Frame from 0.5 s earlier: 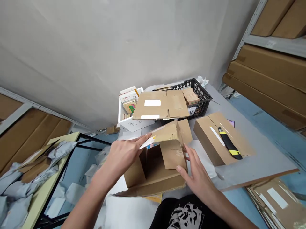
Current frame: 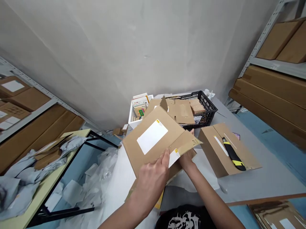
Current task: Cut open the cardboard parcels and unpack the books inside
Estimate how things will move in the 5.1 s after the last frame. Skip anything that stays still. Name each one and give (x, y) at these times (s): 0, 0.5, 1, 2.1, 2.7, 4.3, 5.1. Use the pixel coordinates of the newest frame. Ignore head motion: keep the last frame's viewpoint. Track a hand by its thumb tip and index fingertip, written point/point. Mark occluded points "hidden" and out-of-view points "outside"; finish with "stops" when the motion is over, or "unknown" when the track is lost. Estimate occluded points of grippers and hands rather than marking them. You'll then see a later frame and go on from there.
open cardboard box with white labels: (158, 143) (153, 106) (173, 108) (174, 106) (162, 109) (167, 108) (167, 108)
black and yellow utility knife: (233, 155) (233, 155) (233, 155) (233, 155) (233, 155) (226, 150) (234, 170)
taped cardboard parcel with white strip: (227, 149) (227, 149) (227, 149) (227, 149) (227, 149) (227, 149) (213, 150)
left hand: (157, 165)/(167, 151) (151, 123)/(163, 111) (175, 116)/(180, 111) (163, 112)/(157, 106) (147, 119)/(147, 115) (210, 144)/(199, 137) (205, 152)/(196, 143)
right hand: (173, 141)/(189, 129) (189, 122)/(187, 117) (189, 119)/(188, 118) (196, 113)/(195, 110) (185, 117)/(177, 113) (226, 149)/(232, 146) (236, 157)/(234, 160)

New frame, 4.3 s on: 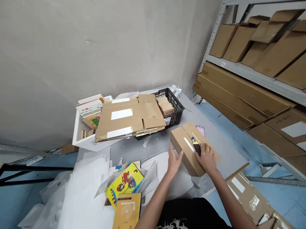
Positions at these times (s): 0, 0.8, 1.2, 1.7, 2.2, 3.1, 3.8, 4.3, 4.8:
black and yellow utility knife: (197, 147) (203, 165) (203, 167) (179, 143) (178, 144) (184, 175) (183, 179) (184, 175) (183, 179)
taped cardboard parcel with white strip: (192, 148) (186, 155) (178, 164) (177, 163) (176, 162) stops
left hand: (182, 152)/(172, 144) (178, 163)/(169, 152) (171, 164)/(162, 154) (170, 161)/(168, 151) stops
right hand: (196, 151)/(201, 145) (205, 159)/(204, 161) (201, 159)/(200, 162) (180, 147)/(181, 138) (178, 155)/(177, 139) (187, 184)/(181, 169) (189, 192)/(184, 173) (187, 186)/(183, 169) (186, 190)/(182, 171)

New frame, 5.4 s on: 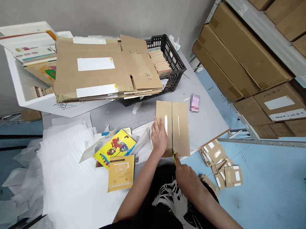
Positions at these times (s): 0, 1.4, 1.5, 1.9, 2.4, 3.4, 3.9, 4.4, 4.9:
black and yellow utility knife: (175, 159) (206, 125) (205, 121) (200, 106) (206, 111) (206, 112) (208, 116) (209, 115) (206, 117)
left hand: (162, 129)/(161, 118) (153, 130)/(142, 134) (155, 143)/(146, 148) (168, 123)/(159, 116) (165, 119)/(156, 112) stops
right hand: (183, 172)/(176, 156) (204, 126)/(198, 127) unknown

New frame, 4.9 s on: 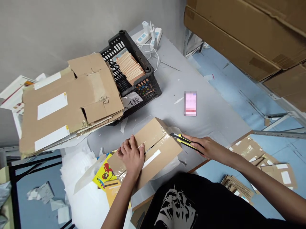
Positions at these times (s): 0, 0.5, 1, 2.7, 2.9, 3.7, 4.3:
black and yellow utility knife: (187, 143) (190, 145) (184, 141) (190, 138) (185, 156) stops
taped cardboard parcel with white strip: (146, 153) (147, 151) (146, 152) (151, 154) (150, 157) (150, 161) (154, 165)
left hand: (141, 144)/(132, 136) (141, 144)/(132, 135) (141, 144)/(132, 135) (137, 161)/(128, 144) (138, 162)/(130, 147) (133, 170)/(131, 150) (145, 175)/(134, 164)
right hand: (192, 143)/(183, 136) (192, 143)/(183, 136) (188, 140)/(179, 133) (189, 138)/(187, 130) (181, 140)/(180, 131) (173, 146)/(172, 137) unknown

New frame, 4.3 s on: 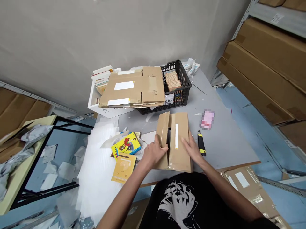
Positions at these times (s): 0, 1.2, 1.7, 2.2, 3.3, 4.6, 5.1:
black and yellow utility knife: (201, 143) (200, 135) (218, 166) (216, 158) (216, 155) (207, 163) (229, 166)
taped cardboard parcel with white strip: (173, 142) (177, 135) (185, 131) (192, 128) hidden (190, 128) (189, 128)
left hand: (165, 145)/(158, 137) (169, 157)/(184, 149) (186, 150)/(195, 138) (192, 155)/(202, 138) unknown

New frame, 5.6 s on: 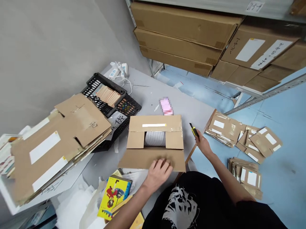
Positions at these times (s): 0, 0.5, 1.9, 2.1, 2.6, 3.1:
black and yellow utility knife: (195, 132) (200, 129) (184, 129) (181, 128) (188, 131) (188, 131)
taped cardboard parcel with white strip: (155, 141) (155, 139) (150, 141) (150, 144) stops
left hand: (168, 166)/(172, 163) (164, 137)/(164, 124) (146, 113)/(138, 118) (143, 115)/(138, 117) (146, 154)/(145, 146) (141, 162)/(127, 152)
right hand: (196, 136)/(196, 130) (200, 134)/(200, 126) (186, 131)/(184, 125) (183, 131)/(181, 127) (159, 135)/(158, 116) (169, 147)/(159, 126)

